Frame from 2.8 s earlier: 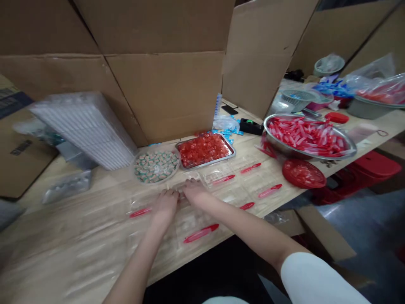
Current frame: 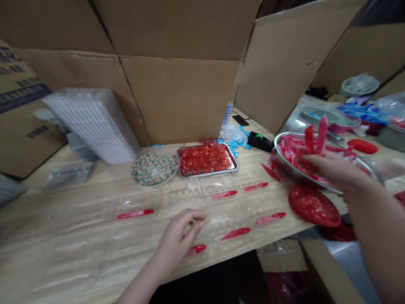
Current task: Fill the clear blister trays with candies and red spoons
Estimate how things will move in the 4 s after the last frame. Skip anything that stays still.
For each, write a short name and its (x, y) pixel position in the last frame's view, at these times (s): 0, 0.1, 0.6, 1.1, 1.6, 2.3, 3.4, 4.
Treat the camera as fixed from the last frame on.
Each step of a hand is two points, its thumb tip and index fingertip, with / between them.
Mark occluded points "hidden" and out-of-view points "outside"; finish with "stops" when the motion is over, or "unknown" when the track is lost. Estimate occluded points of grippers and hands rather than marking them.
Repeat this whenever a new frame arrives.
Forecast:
bunch of red spoons: (315, 145) (263, 172) (148, 238) (121, 251) (117, 253) outside (37, 301) hidden
red and pink plastic spoon: hidden hidden hidden (198, 196) (184, 199) stops
red and pink plastic spoon: hidden hidden hidden hidden hidden (122, 268) (98, 269) (98, 269)
red and pink plastic spoon: hidden hidden hidden hidden hidden hidden (39, 292) (18, 296)
left hand: (202, 222)/(206, 217) (216, 218)/(216, 203) (153, 225)/(158, 217) (131, 233)/(135, 221) (122, 238)/(131, 223) (34, 278)/(43, 259) (33, 298)/(53, 270) outside
right hand: (298, 158)/(293, 161) (256, 184)/(250, 182) (168, 233)/(166, 234) (196, 206)/(195, 201) (160, 225)/(158, 217) (134, 266)/(131, 265) outside (67, 223)/(72, 222)

